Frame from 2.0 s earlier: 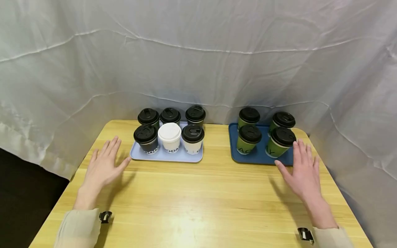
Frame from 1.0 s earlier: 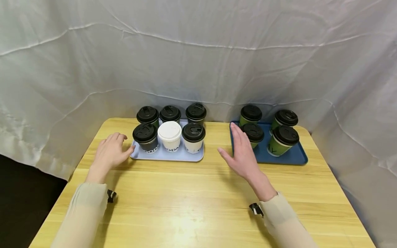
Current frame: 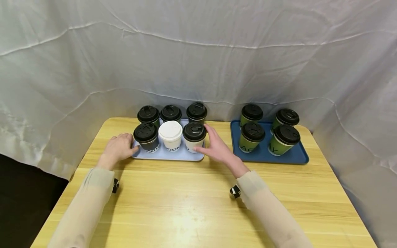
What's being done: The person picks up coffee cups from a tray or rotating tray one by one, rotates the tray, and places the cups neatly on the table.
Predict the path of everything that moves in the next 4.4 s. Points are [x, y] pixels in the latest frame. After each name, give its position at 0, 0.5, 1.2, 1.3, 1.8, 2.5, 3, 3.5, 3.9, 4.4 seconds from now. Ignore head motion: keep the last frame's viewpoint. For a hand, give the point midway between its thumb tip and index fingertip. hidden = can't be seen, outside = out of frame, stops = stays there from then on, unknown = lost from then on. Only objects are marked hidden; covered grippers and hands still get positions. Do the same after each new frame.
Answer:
white coffee cup with black lid: [194, 137] [194, 137] [195, 136] [195, 136] [198, 133] [200, 136] [199, 146] [203, 157] [214, 154] [218, 138]
right hand: [201, 135] [199, 133] [198, 133] [199, 133] [200, 130] [204, 135] [202, 146] [206, 157] [218, 153] [222, 135]

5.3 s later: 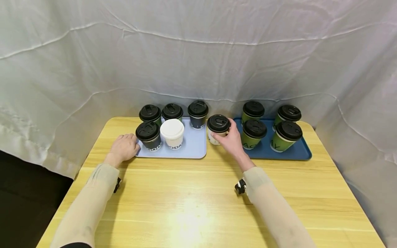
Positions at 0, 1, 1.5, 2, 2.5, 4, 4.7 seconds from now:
right hand: [221, 126] [222, 121] [201, 123] [188, 130] [181, 134] [177, 134] [181, 132]

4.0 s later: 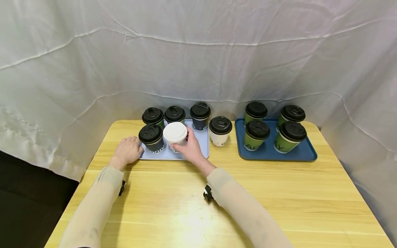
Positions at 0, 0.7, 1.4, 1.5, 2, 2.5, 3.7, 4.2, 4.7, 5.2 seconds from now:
white coffee cup with white lid: [176, 136] [178, 135] [186, 134] [187, 134] [194, 136] [203, 139] [224, 149] [226, 151] stops
right hand: [180, 136] [183, 134] [189, 134] [190, 135] [198, 137] [206, 139] [228, 148] [231, 151] [232, 152] [233, 148]

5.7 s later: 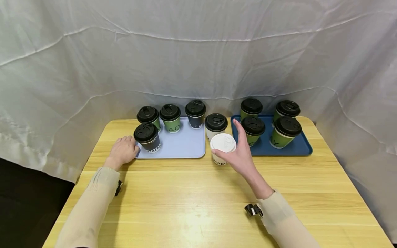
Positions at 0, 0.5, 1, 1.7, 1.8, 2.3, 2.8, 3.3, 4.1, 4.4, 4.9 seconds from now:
dark grey coffee cup with black lid: [148, 137] [148, 137] [148, 137] [148, 137] [148, 137] [148, 137] [147, 137] [147, 137] [149, 136] [152, 135] [158, 134]
right hand: [224, 134] [205, 129] [180, 131] [165, 133] [163, 134] [157, 138] [153, 137] [151, 137] [154, 136] [156, 135] [161, 135]

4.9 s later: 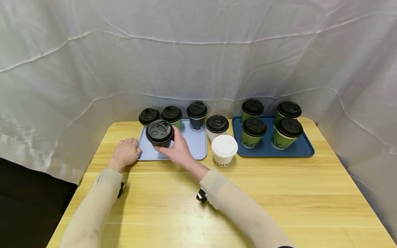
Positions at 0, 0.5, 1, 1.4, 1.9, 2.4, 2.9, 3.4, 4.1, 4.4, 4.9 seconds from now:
dark grey coffee cup with black lid: [160, 136] [165, 139] [170, 149] [177, 155] [189, 160] [202, 164] [209, 169] [210, 174] stops
right hand: [163, 136] [168, 141] [174, 150] [180, 156] [192, 161] [204, 165] [210, 170] [212, 175] [214, 177] [214, 175] [217, 170]

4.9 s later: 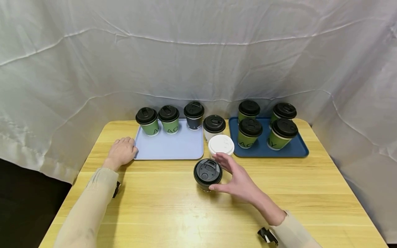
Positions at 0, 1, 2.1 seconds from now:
right hand: [214, 169] [210, 108] [202, 110]

